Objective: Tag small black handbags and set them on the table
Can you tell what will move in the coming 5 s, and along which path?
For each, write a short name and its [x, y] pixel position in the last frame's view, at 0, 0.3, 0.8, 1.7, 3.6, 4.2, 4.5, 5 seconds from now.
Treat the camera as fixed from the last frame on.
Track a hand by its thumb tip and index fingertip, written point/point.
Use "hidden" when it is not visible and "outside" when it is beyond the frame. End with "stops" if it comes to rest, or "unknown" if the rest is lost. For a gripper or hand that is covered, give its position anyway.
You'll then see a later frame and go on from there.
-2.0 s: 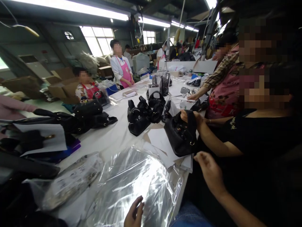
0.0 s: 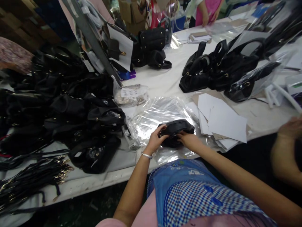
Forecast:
white hang tag with string: hidden hidden [142, 153] [158, 135] [172, 147] [169, 143] stops
left hand: [167, 135]/[166, 126] [140, 149]/[140, 148] [145, 153]/[141, 146] [160, 140]/[158, 133] [163, 139]/[161, 137] [167, 141]/[168, 141] stops
right hand: [179, 139]/[175, 136] [182, 144]/[176, 139] [165, 156]/[162, 155] [167, 140]/[165, 139] [171, 146]/[170, 143] [171, 141]/[169, 140] stops

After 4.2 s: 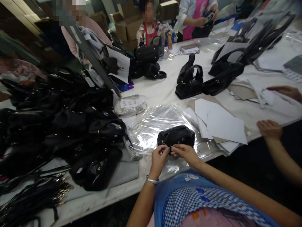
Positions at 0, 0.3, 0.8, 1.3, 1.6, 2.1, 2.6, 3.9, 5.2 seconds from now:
white hang tag with string: [170, 151] [170, 150] [169, 149] [170, 150] [168, 150] [171, 152] [178, 154] [181, 144] hidden
left hand: [169, 149]/[170, 149] [168, 148]/[169, 148] [168, 148]/[169, 148] [169, 148]/[170, 146] [167, 149]/[163, 144] [168, 152]/[158, 144] [177, 159]/[168, 147] [175, 133]/[177, 128] [175, 139]/[177, 132]
right hand: [172, 148]/[171, 148] [172, 148]/[171, 147] [171, 148]/[170, 147] [170, 146]/[169, 146] [170, 147]/[168, 146] [178, 151]/[176, 164] [180, 157]/[180, 159] [182, 146]/[180, 147] [185, 154]/[181, 145]

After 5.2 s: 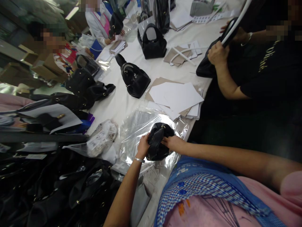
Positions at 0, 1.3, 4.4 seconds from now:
small black handbag: [159, 141] [163, 141] [185, 57]
left hand: [153, 142]/[151, 133] [156, 140]/[153, 136] [173, 152]/[168, 148]
right hand: [168, 148]/[161, 142] [165, 142]/[161, 143] [185, 120]/[181, 123]

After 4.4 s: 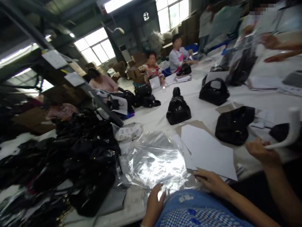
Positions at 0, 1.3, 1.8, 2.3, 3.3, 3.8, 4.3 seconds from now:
small black handbag: [150, 102] [150, 102] [148, 102] [139, 115] [150, 170] [154, 168] [155, 171]
right hand: [196, 178]/[192, 176] [153, 109]/[154, 107] [153, 107]/[153, 105] [138, 103]/[137, 104] [158, 165]/[155, 164] [160, 167]/[157, 163] [156, 168]/[156, 163]

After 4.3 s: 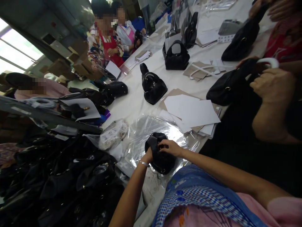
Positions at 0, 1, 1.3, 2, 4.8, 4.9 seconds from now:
small black handbag: [160, 154] [162, 150] [161, 152] [159, 154] [157, 145] [158, 144]
right hand: [160, 151]/[158, 147] [165, 152]/[160, 149] [204, 114]/[201, 109] [163, 157]/[154, 155] unknown

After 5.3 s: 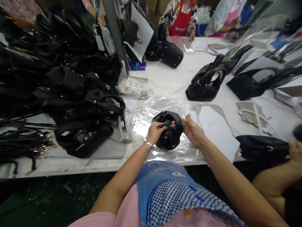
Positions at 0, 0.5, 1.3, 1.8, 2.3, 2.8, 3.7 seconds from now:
small black handbag: [168, 130] [171, 132] [176, 130] stops
white hang tag with string: hidden hidden [138, 147] [137, 148] [149, 152] [155, 144] [164, 129]
left hand: [166, 127]/[164, 124] [166, 125]/[169, 124] [137, 153]/[133, 146] [137, 149]/[136, 149] [141, 143]/[145, 148] [148, 139]/[148, 137] [160, 128]/[160, 124]
right hand: [188, 115]/[175, 120] [193, 112]/[180, 115] [171, 152]/[168, 148] [151, 149]/[150, 150] [146, 142]/[146, 142] [165, 145]/[162, 143] [178, 133]/[174, 132]

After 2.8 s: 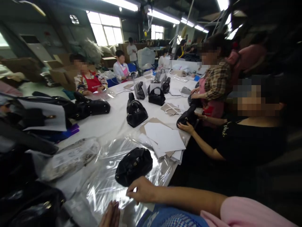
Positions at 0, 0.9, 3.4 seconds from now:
white hang tag with string: [123, 202] [119, 179] hidden
left hand: [114, 204]/[114, 201] [119, 177]/[117, 173] unknown
right hand: [129, 194]/[127, 194] [124, 176]/[122, 176] [124, 178]/[123, 177]

